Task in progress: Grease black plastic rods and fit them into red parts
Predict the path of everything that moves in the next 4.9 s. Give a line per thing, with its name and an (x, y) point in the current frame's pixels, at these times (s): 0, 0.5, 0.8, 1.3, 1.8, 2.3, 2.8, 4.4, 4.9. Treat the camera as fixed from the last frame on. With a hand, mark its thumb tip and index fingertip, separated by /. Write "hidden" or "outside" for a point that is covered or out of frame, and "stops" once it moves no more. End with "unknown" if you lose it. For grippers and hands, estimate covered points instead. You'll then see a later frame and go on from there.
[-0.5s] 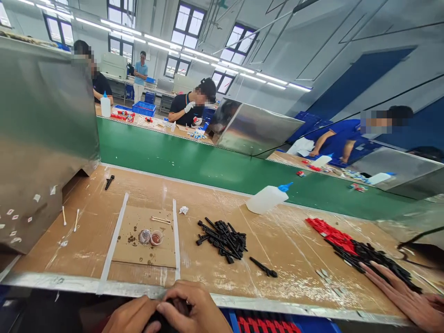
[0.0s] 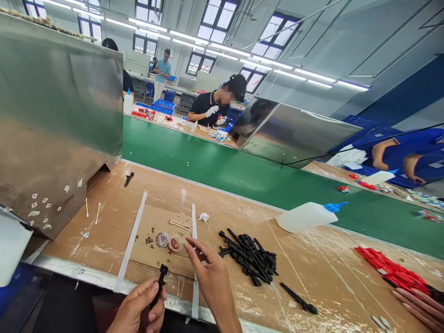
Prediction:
black plastic rod: (159, 285) (156, 276) (156, 276) (154, 275) (155, 272) (155, 274) (155, 274) hidden hidden
thin grease applicator stick: (182, 244) (178, 241) (180, 239) (181, 240) (180, 241) (185, 241) (173, 256) hidden hidden
left hand: (159, 280)/(164, 297) (156, 272)/(162, 287) (156, 271)/(161, 286) (152, 268)/(159, 282) stops
right hand: (189, 244)/(185, 239) (182, 244)/(178, 241) (184, 244)/(181, 239) (187, 243)/(186, 238) (187, 246)/(187, 241) (194, 247)/(193, 241) (181, 264)/(182, 256) unknown

